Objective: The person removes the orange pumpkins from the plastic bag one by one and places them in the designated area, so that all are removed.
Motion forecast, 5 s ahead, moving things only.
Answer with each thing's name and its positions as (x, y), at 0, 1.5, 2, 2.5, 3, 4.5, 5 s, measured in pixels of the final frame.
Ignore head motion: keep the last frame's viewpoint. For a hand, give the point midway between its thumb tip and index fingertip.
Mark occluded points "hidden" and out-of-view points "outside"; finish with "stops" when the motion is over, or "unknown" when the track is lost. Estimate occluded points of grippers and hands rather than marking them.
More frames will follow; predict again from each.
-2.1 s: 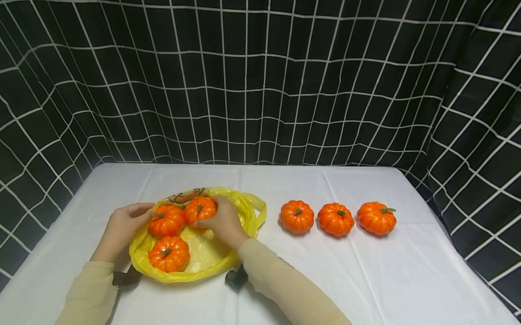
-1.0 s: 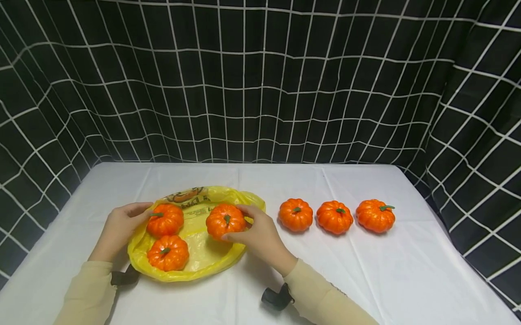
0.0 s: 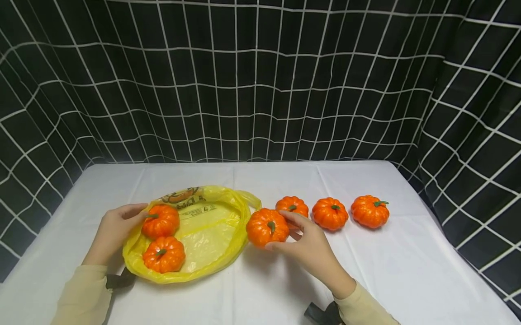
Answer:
small orange pumpkin: (267, 228) (302, 250) (300, 257) stops
right hand: (282, 220) (313, 240) (311, 246) (312, 247) (312, 248) (204, 238) (189, 238)

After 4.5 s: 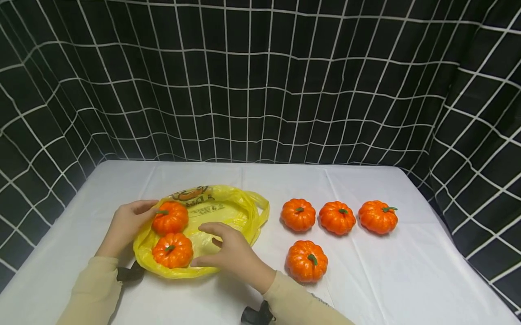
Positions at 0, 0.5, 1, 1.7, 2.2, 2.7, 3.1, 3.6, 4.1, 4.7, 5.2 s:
small orange pumpkin: (173, 251) (173, 251) (173, 251) (172, 251) (193, 242) (231, 234) (257, 231) (291, 232) (323, 238) (349, 249) (355, 259)
right hand: (212, 236) (197, 236) (194, 240) (194, 241) (213, 230) (248, 223) (272, 221) (304, 221) (335, 227) (358, 237) (363, 245)

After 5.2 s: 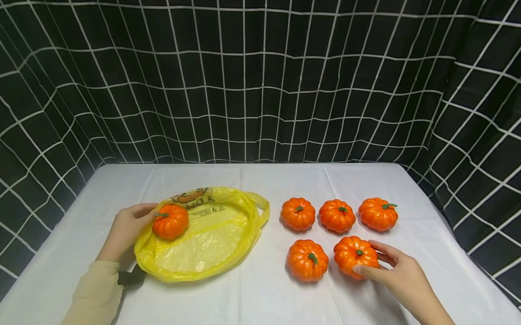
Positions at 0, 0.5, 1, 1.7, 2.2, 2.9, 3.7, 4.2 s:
right hand: (364, 243) (364, 245) (365, 245) (366, 245) (366, 245) (320, 215) (235, 207) (211, 208)

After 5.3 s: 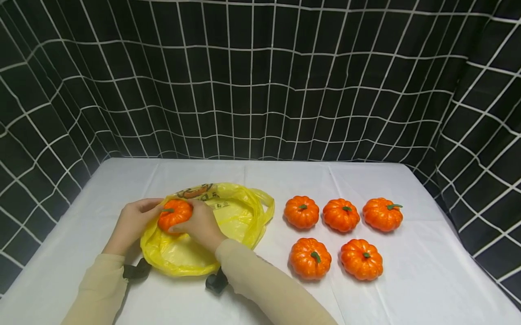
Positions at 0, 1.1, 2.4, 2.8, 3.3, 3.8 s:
small orange pumpkin: (175, 217) (194, 213) (277, 214) (300, 214) (326, 216) (347, 218)
right hand: (196, 207) (217, 206) (294, 209) (316, 209) (340, 210) (359, 213)

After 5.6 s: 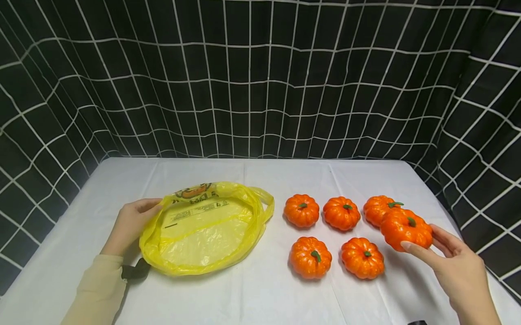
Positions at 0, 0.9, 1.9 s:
small orange pumpkin: (406, 231) (407, 247) hidden
right hand: (417, 223) (417, 238) unknown

